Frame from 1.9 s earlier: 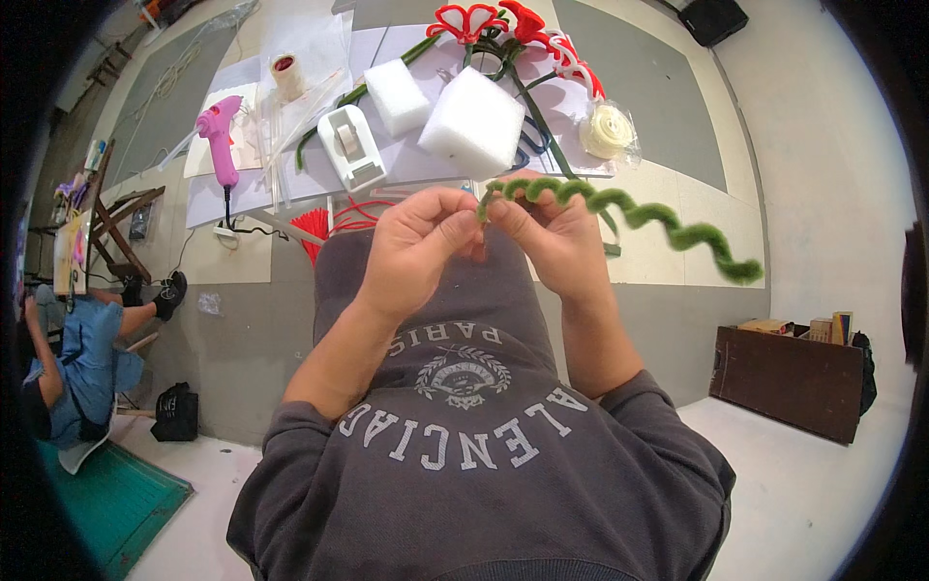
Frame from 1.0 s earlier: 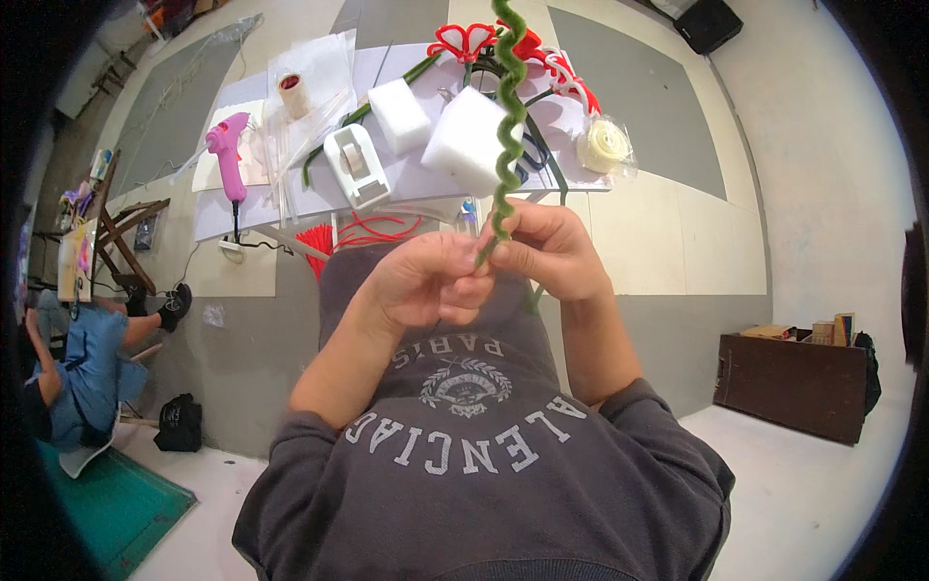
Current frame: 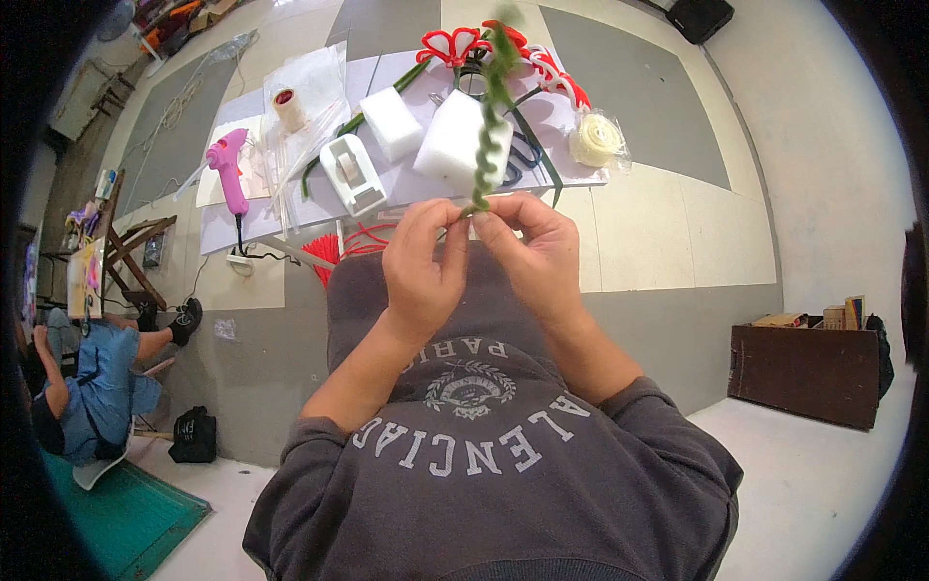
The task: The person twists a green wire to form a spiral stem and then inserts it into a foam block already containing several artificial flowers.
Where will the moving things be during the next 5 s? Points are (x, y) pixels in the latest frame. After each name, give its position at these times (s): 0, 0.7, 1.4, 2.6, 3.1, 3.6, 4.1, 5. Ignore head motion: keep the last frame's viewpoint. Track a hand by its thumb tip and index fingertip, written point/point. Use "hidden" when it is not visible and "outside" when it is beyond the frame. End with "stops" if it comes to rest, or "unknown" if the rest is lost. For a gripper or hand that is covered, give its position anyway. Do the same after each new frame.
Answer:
green spiral pipe cleaner stem: (491, 123) (523, 139) (475, 129) (549, 159) (520, 137) (553, 133) (524, 133) (532, 111)
left hand: (461, 223)/(456, 206) (464, 244)/(476, 234) (452, 234)/(457, 221) (454, 224)/(453, 212) (462, 237)/(476, 234) (463, 220)/(456, 209) (467, 251)/(481, 249) (467, 222)/(478, 212)
right hand: (480, 219)/(478, 206) (487, 235)/(482, 225) (473, 244)/(471, 234) (469, 222)/(469, 208) (480, 232)/(476, 226) (479, 210)/(477, 205) (482, 241)/(474, 235) (482, 219)/(471, 208)

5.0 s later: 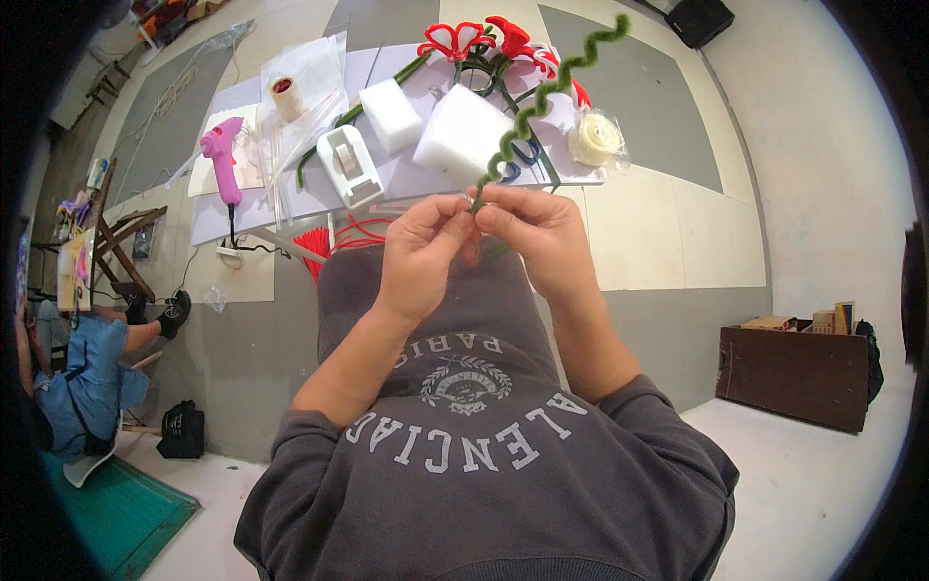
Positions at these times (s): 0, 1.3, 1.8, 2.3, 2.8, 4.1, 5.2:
green spiral pipe cleaner stem: (537, 107) (539, 111) (559, 134) (567, 133) (568, 129) (534, 118) (531, 120)
left hand: (467, 216)/(478, 206) (466, 222)/(464, 205) (471, 230)/(484, 234) (474, 223)/(470, 213) (467, 214)/(479, 219) (462, 216)/(464, 210) (456, 215)/(457, 206)
right hand: (482, 214)/(472, 202) (482, 198)/(485, 194) (492, 222)/(488, 216) (484, 208)/(488, 208) (486, 204)/(489, 202) (475, 208)/(477, 209) (475, 210)/(471, 200)

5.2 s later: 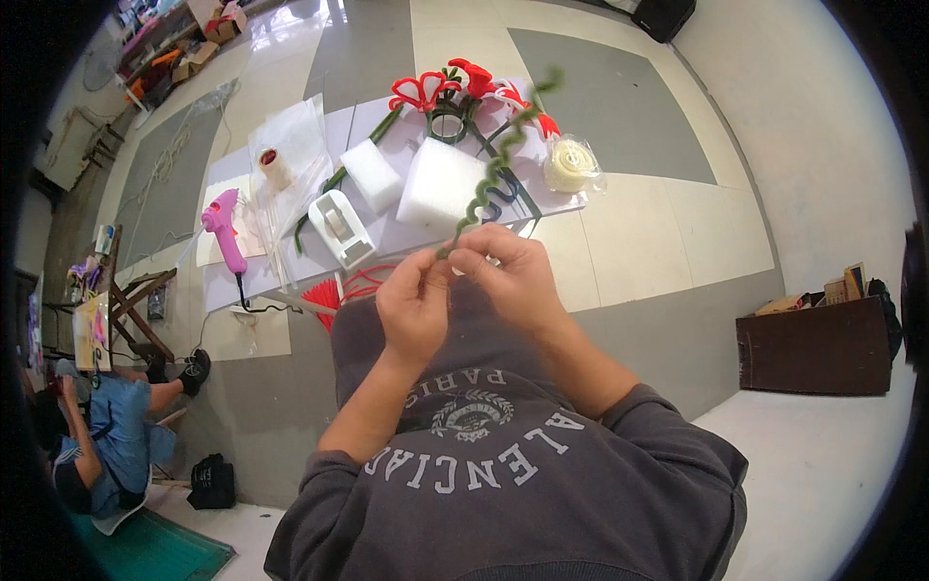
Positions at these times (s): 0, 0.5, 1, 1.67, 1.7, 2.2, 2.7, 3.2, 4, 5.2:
green spiral pipe cleaner stem: (499, 163) (541, 158) (538, 151) (544, 157) (543, 157) (528, 157) (567, 172) (541, 154) (565, 179) (573, 181)
dark green floral tape strip: (534, 212) (535, 213) (534, 213) (537, 219) (537, 219) (538, 221) (536, 219) (537, 222) (546, 235) (567, 269)
left hand: (443, 264)/(444, 255) (457, 261)/(458, 250) (450, 264)/(454, 247) (464, 264)/(453, 254) (462, 262)/(453, 256) (455, 261)/(454, 259) (467, 259)/(461, 250) (458, 264)/(471, 266) (460, 257)/(457, 248) (465, 247)/(458, 244)
right hand: (458, 259)/(454, 249) (470, 254)/(470, 246) (472, 243)/(477, 248) (471, 245)/(477, 253) (470, 244)/(476, 253) (468, 253)/(462, 248) (473, 250)/(480, 250) (473, 267)/(471, 254) (470, 254)/(475, 248) (481, 243)/(486, 243)

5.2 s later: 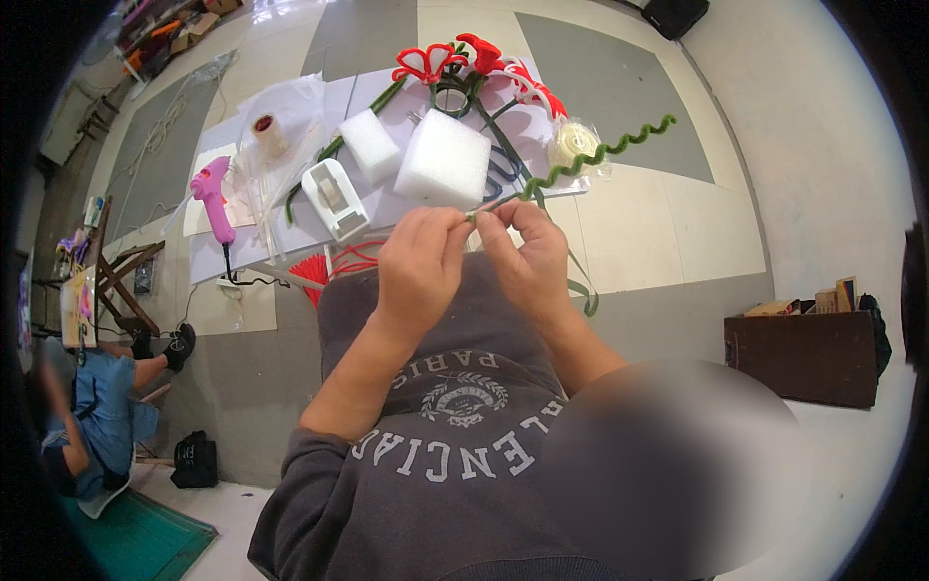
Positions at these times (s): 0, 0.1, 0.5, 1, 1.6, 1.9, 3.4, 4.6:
green spiral pipe cleaner stem: (581, 163) (573, 155) (549, 127) (568, 148) (579, 138) (537, 113) (508, 99) (449, 120)
dark green floral tape strip: (569, 253) (556, 222) (555, 214) (561, 218) (537, 187) stops
left hand: (465, 223)/(458, 220) (465, 222)/(459, 220) (459, 233)/(473, 240) (461, 228)/(460, 225) (468, 228)/(465, 225) (460, 239)/(465, 239) (463, 232)/(472, 233) (459, 233)/(461, 230)
right hand: (481, 220)/(486, 221) (480, 219)/(485, 219) (475, 231)/(480, 227) (473, 227)/(481, 222) (480, 220)/(489, 219) (474, 231)/(475, 227) (473, 226)/(479, 225) (470, 254)/(464, 251)

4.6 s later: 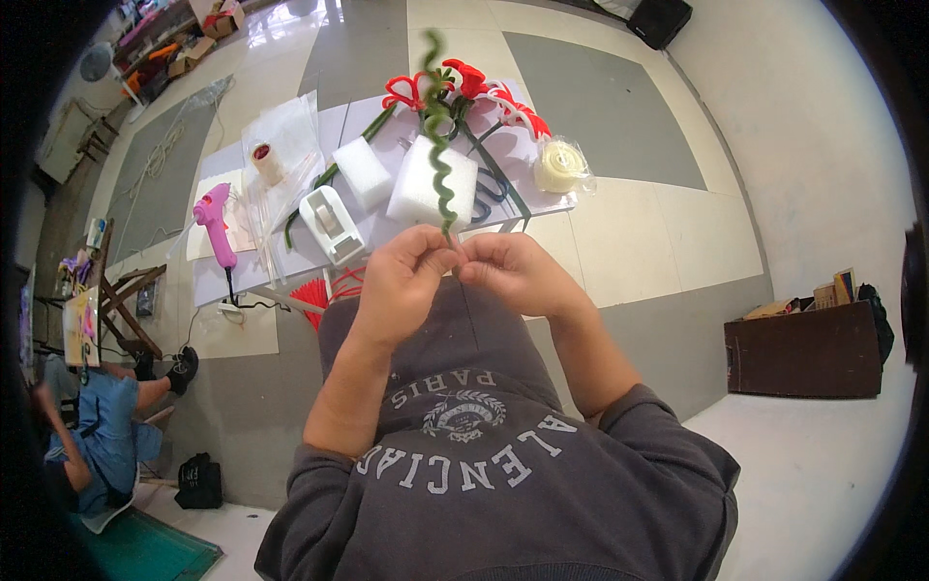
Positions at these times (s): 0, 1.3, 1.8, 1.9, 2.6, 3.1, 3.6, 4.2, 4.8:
green spiral pipe cleaner stem: (437, 145) (453, 147) (499, 127) (494, 129) (504, 135) (512, 129) (496, 122) (519, 132) (533, 128)
left hand: (450, 254)/(452, 251) (442, 235)/(450, 222) (458, 270)/(450, 263) (454, 268)/(449, 261) (462, 274)/(460, 254) (463, 275)/(462, 252) (460, 273)/(459, 256) (453, 263)/(449, 259) (456, 255)/(450, 239)
right hand: (461, 273)/(456, 271) (455, 262)/(453, 271) (461, 241)/(459, 248) (460, 239)/(458, 245) (470, 237)/(462, 241) (474, 237)/(464, 243) (470, 238)/(461, 240) (465, 241)/(463, 244) (466, 240)/(471, 239)

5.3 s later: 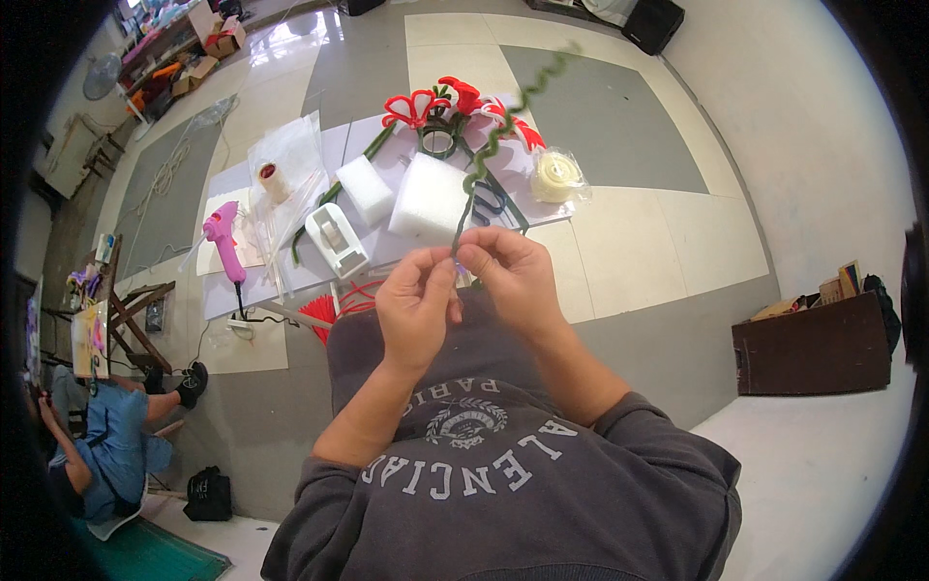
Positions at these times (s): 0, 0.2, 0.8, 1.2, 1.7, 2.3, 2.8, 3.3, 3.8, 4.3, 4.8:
green spiral pipe cleaner stem: (495, 139) (499, 138) (480, 140) (478, 157) (428, 160) (407, 179) (435, 176) (436, 186) (431, 184) (414, 189) (409, 176)
left hand: (443, 266)/(447, 255) (448, 264)/(451, 255) (454, 271)/(456, 261) (445, 265)/(440, 254) (453, 284)/(458, 281) (442, 268)/(445, 269) (438, 264)/(440, 262) (441, 267)/(447, 284) (438, 267)/(437, 275) (437, 292)/(438, 307) (423, 274)/(436, 285)
right hand: (462, 255)/(458, 245) (464, 256)/(461, 245) (462, 263)/(464, 254) (456, 270)/(459, 258) (454, 291)/(446, 295) (444, 282)/(448, 287) (443, 276)/(443, 281) (451, 299)/(451, 295) (452, 301)/(457, 301) (453, 317)/(459, 318) (445, 296)/(456, 297)

